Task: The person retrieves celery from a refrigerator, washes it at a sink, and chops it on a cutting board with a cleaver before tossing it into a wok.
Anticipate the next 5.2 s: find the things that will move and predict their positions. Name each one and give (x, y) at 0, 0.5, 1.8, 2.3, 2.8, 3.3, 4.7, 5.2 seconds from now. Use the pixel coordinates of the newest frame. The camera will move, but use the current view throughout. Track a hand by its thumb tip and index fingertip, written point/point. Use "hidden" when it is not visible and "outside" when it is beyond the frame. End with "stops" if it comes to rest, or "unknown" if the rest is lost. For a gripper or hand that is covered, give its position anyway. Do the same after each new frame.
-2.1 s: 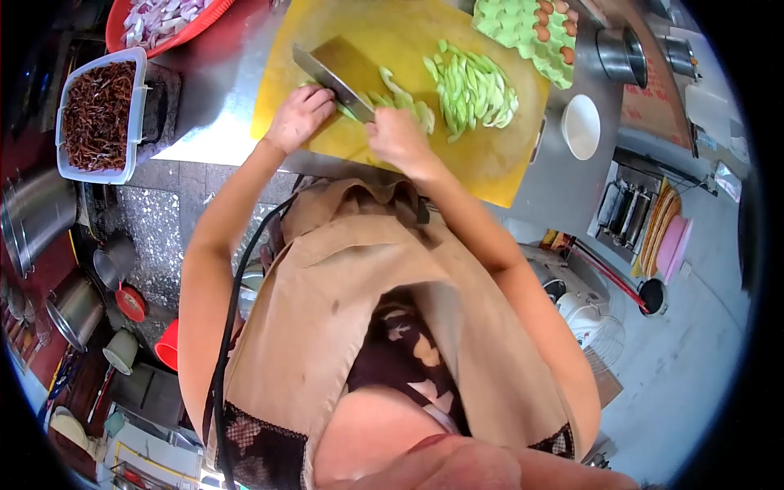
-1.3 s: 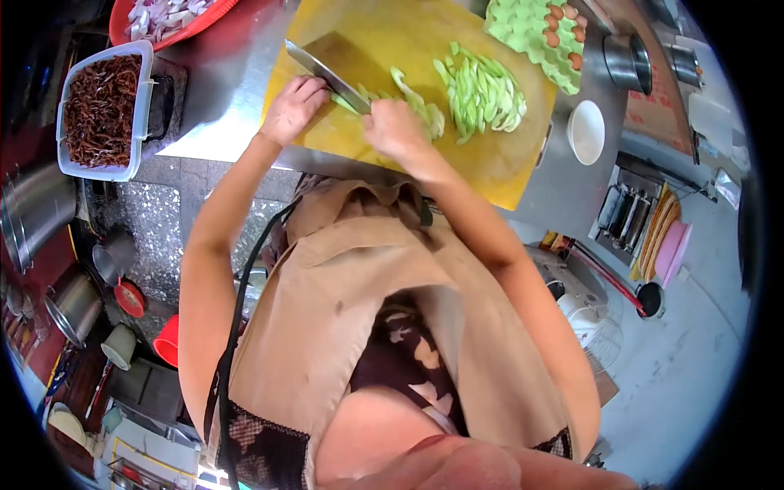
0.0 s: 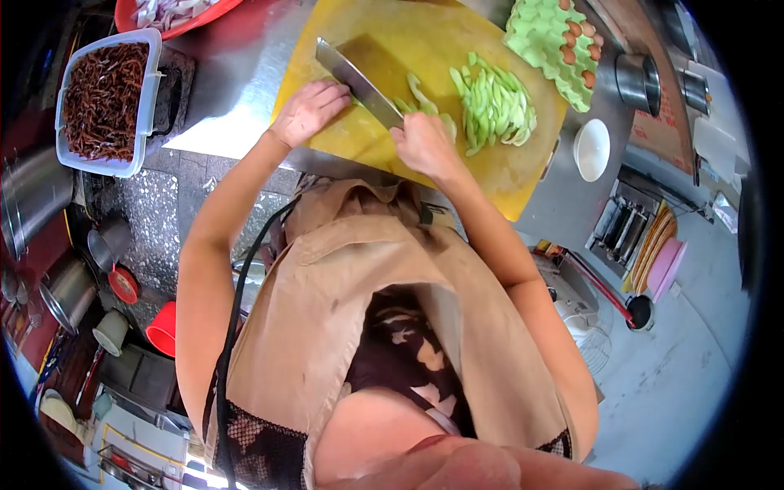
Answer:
steel cleaver with wooden handle: (366, 91) (351, 89) (466, 107) (491, 178) (513, 124) (509, 148) (71, 208) hidden
pile of sliced celery: (495, 104) (495, 104) (499, 107) (501, 105) (471, 121) (460, 102) hidden hidden
left hand: (332, 109)/(345, 97) (320, 107)/(328, 96) (353, 108)/(358, 89) (491, 135)/(505, 110) (500, 90)/(496, 70) (493, 166)/(497, 119) unknown
right hand: (395, 131)/(402, 135) (394, 128)/(397, 129) (463, 157)/(465, 159) (513, 201)/(522, 194) (511, 174)/(519, 163) (500, 175)/(496, 186) (70, 210)/(72, 211) unknown

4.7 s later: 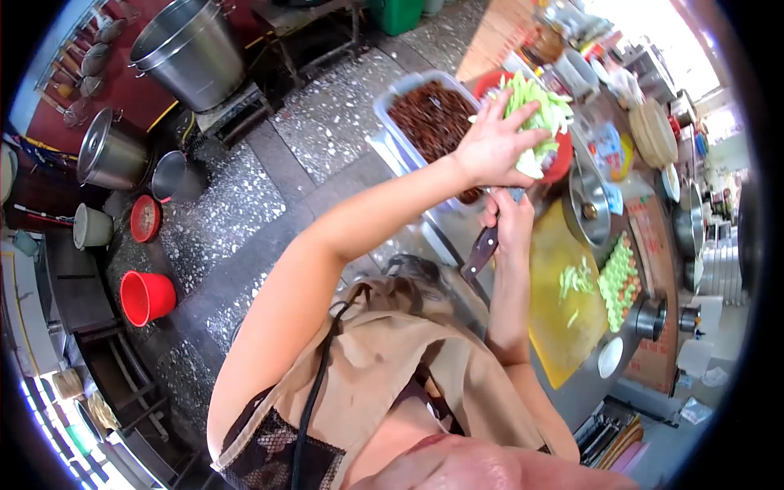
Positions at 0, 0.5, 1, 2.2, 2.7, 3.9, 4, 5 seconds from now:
steel cleaver with wooden handle: (510, 196) (316, 12) outside outside (335, 104) (589, 313) (587, 298) (559, 291)
pile of sliced celery: (537, 113) outside outside outside stops
left hand: (523, 179)/(548, 135) (326, 2)/outside outside outside outside (587, 282)/(592, 269) (585, 287)/(589, 276) (566, 296)/(579, 277)
right hand: (494, 189)/(496, 193) (305, 15)/(306, 16) outside outside (289, 113)/(284, 113) (571, 329)/(578, 328) (572, 324)/(580, 320) (544, 304)/(542, 306)

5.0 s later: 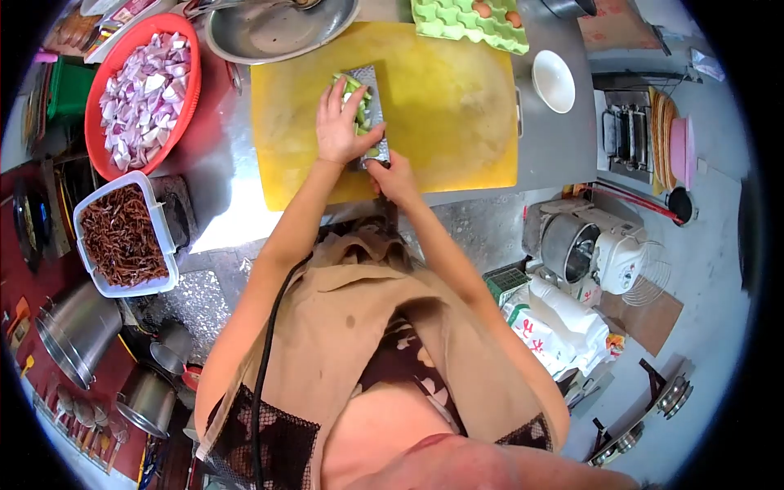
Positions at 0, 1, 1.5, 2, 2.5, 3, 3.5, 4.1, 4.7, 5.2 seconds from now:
steel cleaver with wooden handle: (371, 122) (101, 330) (57, 307) (29, 269) (24, 249) (18, 242) (75, 353) (150, 239) (328, 103) (323, 109)
small handful of celery slices: (356, 103) (84, 327) (46, 301) (23, 260) (20, 236) hidden hidden hidden hidden hidden
clear plastic tub of brown strips: (122, 235) (122, 235) (122, 235) (122, 235) (122, 235) (122, 235) (122, 235) (111, 247) (123, 237) (132, 230)
left hand: (380, 124)/(366, 89) (88, 337)/(71, 336) (47, 303)/(39, 299) (22, 263)/(18, 259) (20, 236)/(17, 231) (26, 226)/(22, 231) (56, 252)/(47, 242) (77, 240)/(75, 226) (83, 255)/(91, 247) (89, 253)/(99, 245)
right hand: (368, 162)/(370, 164) (125, 352)/(126, 351) (66, 319)/(67, 318) (32, 277)/(33, 277) (21, 249)/(21, 248) (20, 268)/(20, 256) (85, 382)/(81, 369) (205, 319)/(209, 313) (286, 136)/(302, 120) (182, 198)/(177, 207)

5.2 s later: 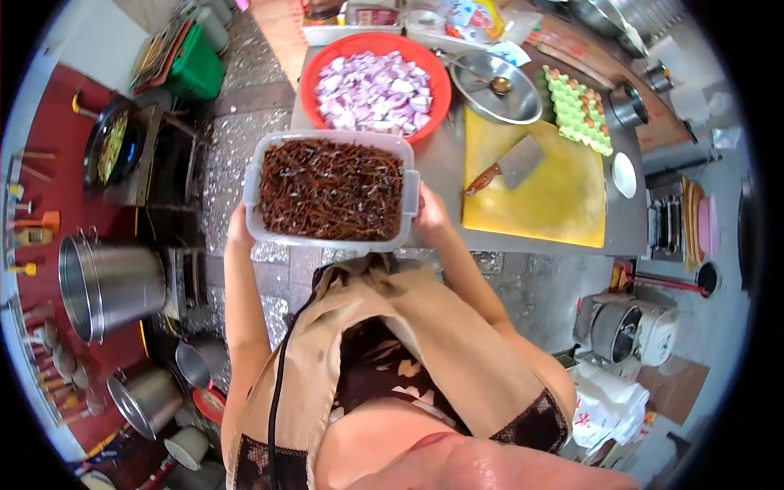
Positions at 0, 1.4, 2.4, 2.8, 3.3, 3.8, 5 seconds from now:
clear plastic tub of brown strips: (331, 190) (160, 135) outside outside outside outside hidden
left hand: (240, 191)/(255, 191) (118, 148)/(133, 154) outside outside outside outside (156, 49)/(149, 59)
right hand: (424, 181)/(408, 187) (187, 90)/(199, 103) outside outside outside outside (133, 59)/(144, 55)

